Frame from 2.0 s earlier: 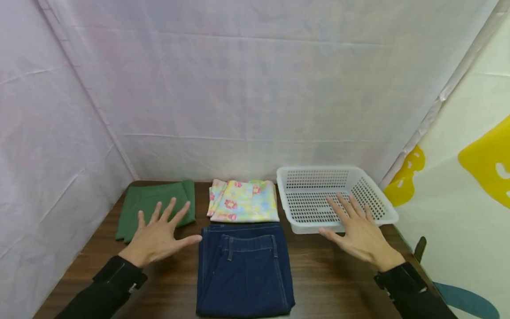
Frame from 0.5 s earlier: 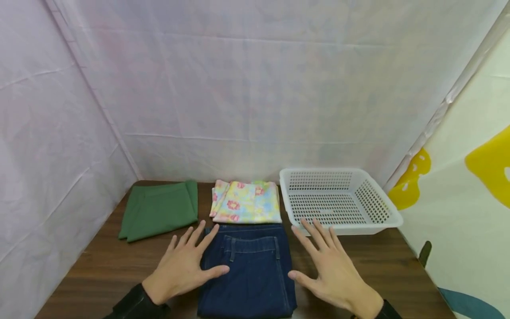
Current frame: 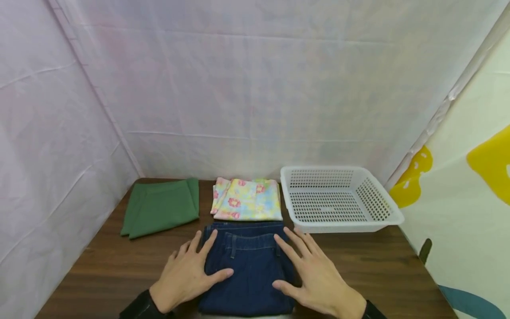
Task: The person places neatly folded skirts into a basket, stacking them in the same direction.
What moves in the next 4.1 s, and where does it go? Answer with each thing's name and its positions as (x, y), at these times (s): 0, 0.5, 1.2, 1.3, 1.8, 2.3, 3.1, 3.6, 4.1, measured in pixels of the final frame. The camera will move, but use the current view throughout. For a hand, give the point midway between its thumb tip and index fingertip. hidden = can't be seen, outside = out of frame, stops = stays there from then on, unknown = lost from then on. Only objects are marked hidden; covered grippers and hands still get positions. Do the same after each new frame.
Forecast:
folded blue denim skirt: (248, 268) (248, 268) (247, 267) (247, 267) (247, 268) (246, 266) (248, 241) (262, 215) (287, 193)
left hand: (223, 248) (228, 250) (233, 251) (232, 251) (231, 249) (227, 248) (225, 222) (234, 199) (259, 179)
right hand: (272, 257) (269, 253) (266, 251) (265, 251) (261, 247) (261, 244) (268, 215) (283, 188) (305, 170)

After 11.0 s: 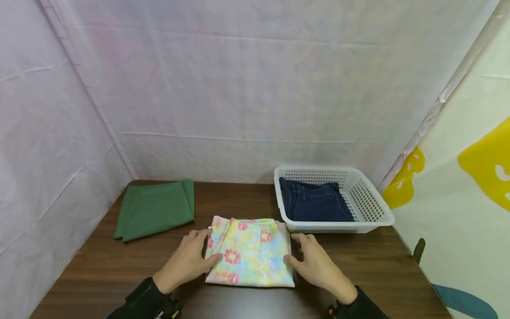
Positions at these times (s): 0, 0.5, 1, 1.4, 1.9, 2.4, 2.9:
folded pastel floral skirt: (249, 252) (250, 252) (249, 253) (248, 253) (247, 256) (242, 249) (242, 234)
left hand: (217, 241) (221, 240) (232, 237) (232, 237) (229, 236) (223, 228) (222, 214)
right hand: (285, 246) (281, 243) (272, 240) (265, 239) (264, 239) (263, 230) (265, 213)

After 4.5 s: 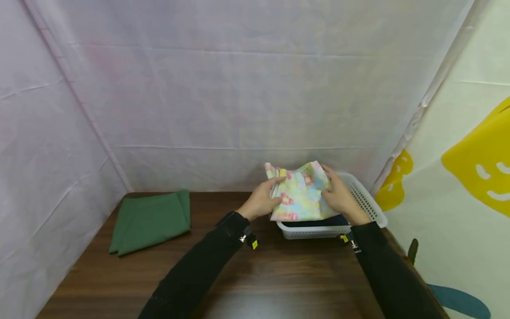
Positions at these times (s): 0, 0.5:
folded pastel floral skirt: (301, 194) (314, 200)
left hand: (282, 188) (297, 197)
right hand: (321, 177) (333, 183)

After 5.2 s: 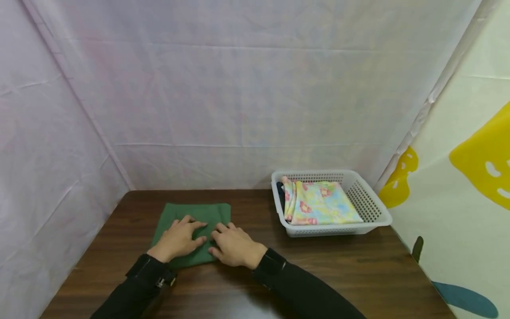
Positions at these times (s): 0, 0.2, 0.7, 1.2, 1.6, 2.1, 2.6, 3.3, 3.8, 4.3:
folded green skirt: (193, 234) (198, 237) (221, 247) (235, 252) (241, 253) (244, 253) (244, 255) (244, 255) (244, 255) (241, 248)
left hand: (206, 231) (210, 232) (209, 239) (216, 239) (224, 243) (226, 246) (229, 249) (233, 249) (232, 249) (229, 241)
right hand: (209, 245) (216, 248) (238, 259) (255, 264) (261, 259) (264, 249) (262, 251) (255, 253) (256, 252) (255, 241)

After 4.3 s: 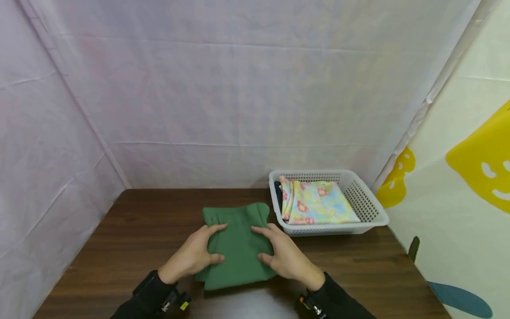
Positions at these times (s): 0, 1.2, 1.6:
folded green skirt: (237, 247) (259, 213) (278, 201)
left hand: (226, 240) (243, 206) (262, 194)
right hand: (252, 241) (274, 208) (294, 197)

